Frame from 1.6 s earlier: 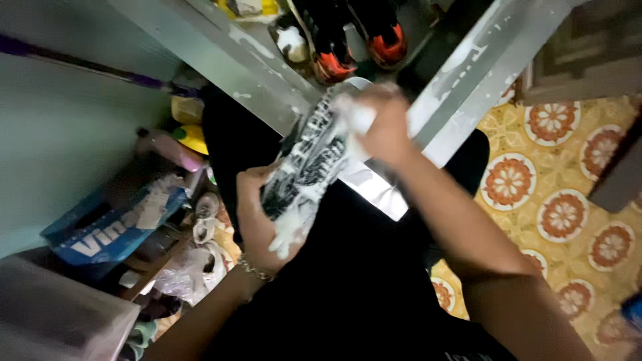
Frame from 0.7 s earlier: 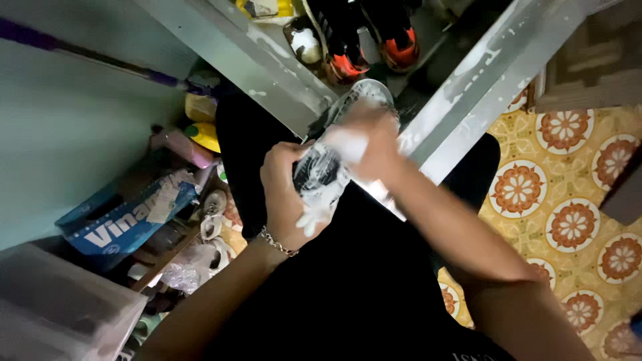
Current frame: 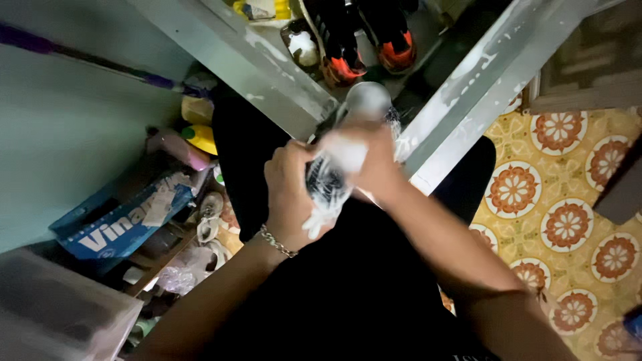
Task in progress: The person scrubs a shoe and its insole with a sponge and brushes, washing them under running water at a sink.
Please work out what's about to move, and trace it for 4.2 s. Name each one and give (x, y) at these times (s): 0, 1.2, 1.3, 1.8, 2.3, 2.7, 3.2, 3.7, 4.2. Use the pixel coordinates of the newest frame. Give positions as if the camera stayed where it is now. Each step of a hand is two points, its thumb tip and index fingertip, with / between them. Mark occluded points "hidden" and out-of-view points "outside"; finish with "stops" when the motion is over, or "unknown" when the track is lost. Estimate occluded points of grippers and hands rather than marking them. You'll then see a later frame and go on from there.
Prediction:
black New Balance sneaker: (341, 160) (309, 171) (304, 174) (315, 169) (338, 70) outside (392, 25) (375, 17) outside
white soapy sponge: (345, 153) (371, 95) (357, 110) (315, 172) (417, 23) hidden hidden hidden hidden
left hand: (342, 179)/(312, 160) (293, 245)/(262, 195) (296, 241)/(263, 194) (306, 224)/(270, 186) (348, 140)/(292, 103) (378, 48)/(358, 3) outside outside outside
right hand: (319, 175)/(321, 144) (356, 94)/(360, 95) (340, 112)/(338, 113) (304, 177)/(290, 162) (404, 22)/(441, 5) outside (406, 1)/outside outside outside

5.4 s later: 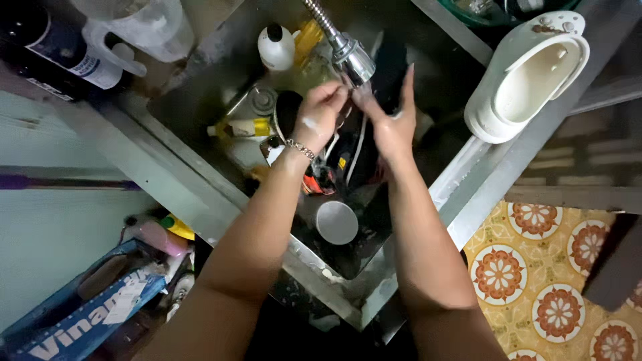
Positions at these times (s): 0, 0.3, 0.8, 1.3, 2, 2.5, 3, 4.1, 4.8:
black New Balance sneaker: (369, 115) (372, 106) (371, 114) (382, 108) (391, 104) (400, 91) (394, 99) (271, 183) (263, 188)
left hand: (346, 89)/(351, 98) (338, 82)/(317, 122) (347, 95)/(359, 91) (369, 91)/(368, 103) (372, 113)/(388, 87) (383, 136)/(387, 94) (365, 96)/(359, 115) (274, 229)/(261, 195) (274, 233)/(257, 193)
right hand: (358, 93)/(412, 66) (407, 82)/(397, 80) (414, 74)/(389, 69) (408, 93)/(393, 90) (410, 92)/(401, 86) (423, 82)/(415, 61) (422, 89)/(415, 75) (337, 164)/(344, 171) (367, 109)/(384, 95)

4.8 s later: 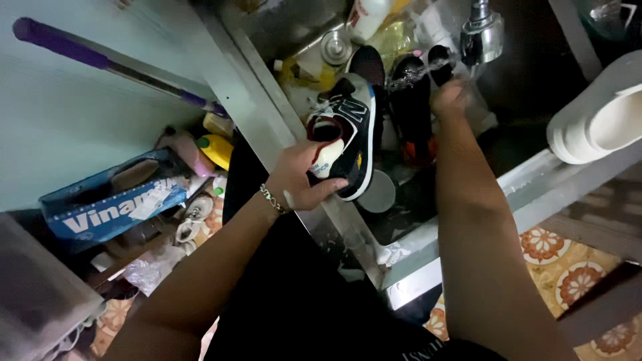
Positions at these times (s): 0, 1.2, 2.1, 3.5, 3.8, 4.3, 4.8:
black New Balance sneaker: (344, 135) (374, 222) (387, 214) (394, 192) (436, 129) (470, 107) (402, 215)
black scrub brush: (440, 68) (402, 216) (402, 226) (487, 207) (487, 201) (489, 203) (444, 221)
left hand: (342, 181)/(335, 138) (395, 241)/(362, 221) (403, 252)/(377, 230) (402, 240)/(384, 200) (450, 159)/(444, 120) (480, 125)/(469, 110) (419, 248)/(384, 221)
right hand: (435, 88)/(457, 79) (406, 234)/(415, 214) (414, 245)/(418, 240) (487, 220)/(494, 214) (478, 218)/(492, 217) (481, 221)/(499, 215) (448, 243)/(464, 230)

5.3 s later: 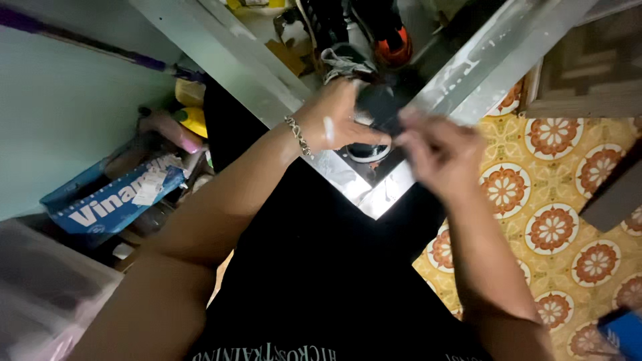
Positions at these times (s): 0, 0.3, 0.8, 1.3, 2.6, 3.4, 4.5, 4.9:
black New Balance sneaker: (356, 105) (359, 106) (366, 108) (368, 110) (373, 94) (389, 76) (384, 16) outside
black scrub brush: (384, 108) (375, 122) (395, 111) (402, 111) (414, 96) (424, 85) (493, 20) outside
left hand: (392, 146)/(369, 125) (384, 148)/(390, 109) (400, 151)/(384, 127) (406, 161)/(387, 129) (387, 145)/(385, 121) (328, 93)/(362, 74) (363, 5)/(360, 10) outside
right hand: (395, 131)/(402, 126) (388, 141)/(394, 129) (413, 133)/(416, 130) (422, 129)/(427, 127) (416, 116)/(424, 110) (423, 108)/(434, 100) (444, 51)/(457, 50) outside

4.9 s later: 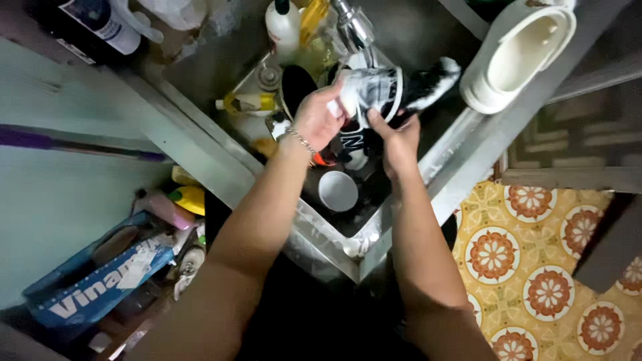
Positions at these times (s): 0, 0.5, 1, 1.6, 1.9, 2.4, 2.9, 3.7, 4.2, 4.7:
black New Balance sneaker: (366, 108) (386, 85) (376, 74) (373, 74) (382, 60) (380, 49) (386, 66) (390, 72) (367, 130) (365, 201)
black scrub brush: (429, 88) (448, 70) (444, 62) (414, 66) (425, 63) (427, 55) (452, 72) (470, 74) (445, 116) (361, 220)
left hand: (346, 78)/(345, 87) (369, 50)/(377, 46) (376, 78)/(370, 63) (367, 85)/(360, 71) (365, 48)/(361, 75) (386, 60)/(378, 62) (364, 112)/(357, 104) (357, 64)/(363, 60) (307, 103)/(360, 111) (297, 173)/(369, 176)
right hand: (367, 107)/(384, 102) (382, 85)/(400, 77) (415, 95)/(412, 66) (379, 75)/(372, 80) (370, 81)/(380, 78) (359, 101)/(383, 83) (413, 66)/(420, 85) (421, 75)/(423, 91) (435, 149)/(476, 121) (371, 240)/(374, 223)

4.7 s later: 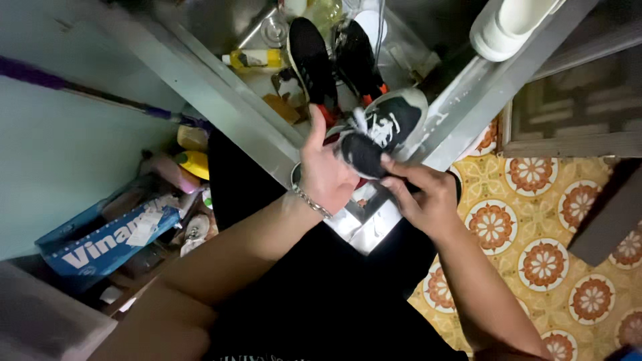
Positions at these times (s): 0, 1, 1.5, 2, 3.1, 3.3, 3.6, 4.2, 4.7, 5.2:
black New Balance sneaker: (373, 135) (369, 127) (326, 91) (322, 97) (345, 104) (345, 115) (348, 116) (351, 116) (356, 118) (354, 122)
black scrub brush: (368, 158) (378, 138) (399, 99) hidden (331, 131) (374, 94) (380, 96) (392, 95) (346, 148) (365, 116)
left hand: (309, 105)/(377, 114) (283, 113)/(361, 110) (255, 104)/(305, 99) (258, 102)/(311, 94) (266, 97)/(329, 91) (265, 95)/(332, 96) (268, 109)/(345, 103) (267, 106)/(347, 98) (268, 112)/(348, 101) (267, 109)/(341, 102)
right hand: (377, 178)/(381, 161) (394, 155)/(396, 144) (419, 126)/(420, 115) (347, 154)/(354, 149) (344, 150)/(351, 149) (387, 115)/(391, 118) (393, 121)/(401, 120) (405, 115)/(416, 107) (360, 162)/(367, 159) (374, 135)/(388, 138)

